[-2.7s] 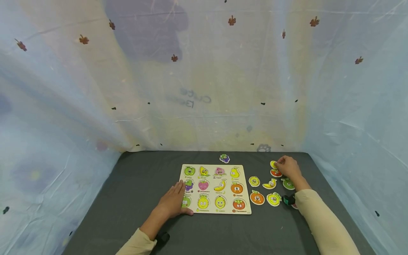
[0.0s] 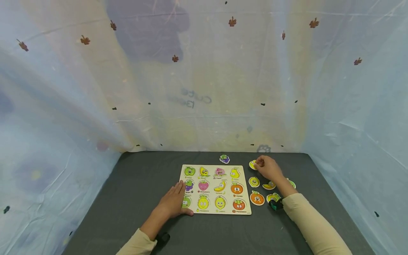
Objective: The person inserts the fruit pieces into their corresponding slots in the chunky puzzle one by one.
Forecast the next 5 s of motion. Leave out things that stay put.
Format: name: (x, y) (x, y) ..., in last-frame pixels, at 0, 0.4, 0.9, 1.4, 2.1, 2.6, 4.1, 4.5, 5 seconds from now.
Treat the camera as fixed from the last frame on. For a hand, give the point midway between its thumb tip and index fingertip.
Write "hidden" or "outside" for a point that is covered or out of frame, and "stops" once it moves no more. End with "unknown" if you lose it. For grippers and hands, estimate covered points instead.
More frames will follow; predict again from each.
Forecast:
yellow pear puzzle piece: (254, 165) (249, 166) (245, 166) (240, 169) (235, 173) stops
right hand: (253, 165) (249, 166) (244, 167) (239, 171) (233, 173) (233, 174) (227, 167) (224, 163) (223, 161)

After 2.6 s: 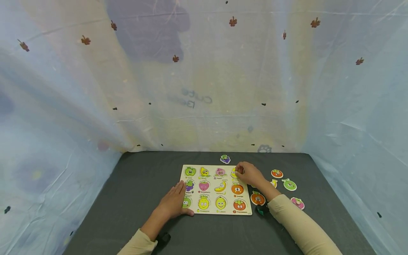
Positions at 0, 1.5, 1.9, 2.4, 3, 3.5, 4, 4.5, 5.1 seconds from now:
purple grapes puzzle piece: (225, 159) (225, 159) (225, 159) (225, 159) (225, 159) (225, 160) (224, 159) (218, 161) (211, 166)
right hand: (233, 174) (228, 167) (225, 163) (224, 161) (223, 159) (223, 161) (222, 160) (218, 162) (210, 168)

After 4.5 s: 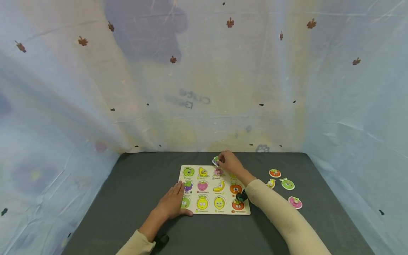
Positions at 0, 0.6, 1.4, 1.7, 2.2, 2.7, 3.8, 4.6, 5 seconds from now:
purple grapes puzzle piece: (217, 161) (210, 167) (201, 179) (197, 183) (190, 185) stops
right hand: (216, 162) (208, 168) (200, 179) (196, 183) (189, 185) (186, 185) (185, 186) (186, 187) (190, 187)

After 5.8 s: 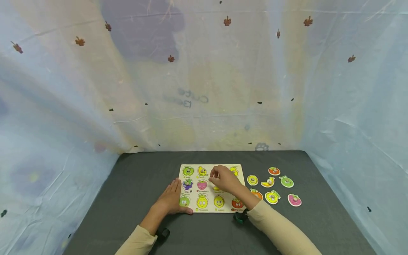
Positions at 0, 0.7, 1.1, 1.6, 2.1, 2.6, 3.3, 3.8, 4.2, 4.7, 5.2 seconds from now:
pink strawberry puzzle piece: (295, 200) (295, 200) (295, 200) (295, 200) (295, 200) (295, 200) (294, 200) (290, 198) (280, 193) (266, 188) (252, 186)
right hand: (207, 180) (224, 181) (236, 184) (256, 188) (274, 192) (289, 196) (295, 202) (291, 199) (281, 195) (266, 190) (252, 188)

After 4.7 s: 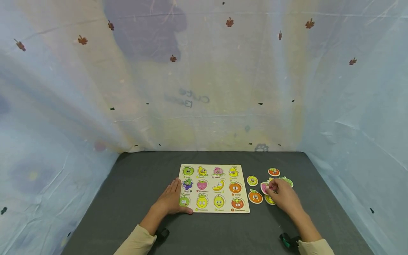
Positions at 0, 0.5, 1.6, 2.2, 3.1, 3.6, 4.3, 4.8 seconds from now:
pink strawberry puzzle piece: (266, 188) (252, 187) (223, 182) (212, 182) (203, 184) stops
right hand: (265, 190) (252, 188) (221, 184) (210, 183) (202, 184) stops

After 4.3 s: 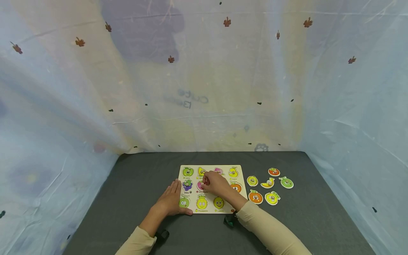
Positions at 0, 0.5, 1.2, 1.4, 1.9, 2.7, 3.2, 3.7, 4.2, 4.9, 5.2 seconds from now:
right hand: (200, 186) (200, 187) (207, 185) (211, 184) (220, 183) (239, 181) (254, 182) (267, 183) stops

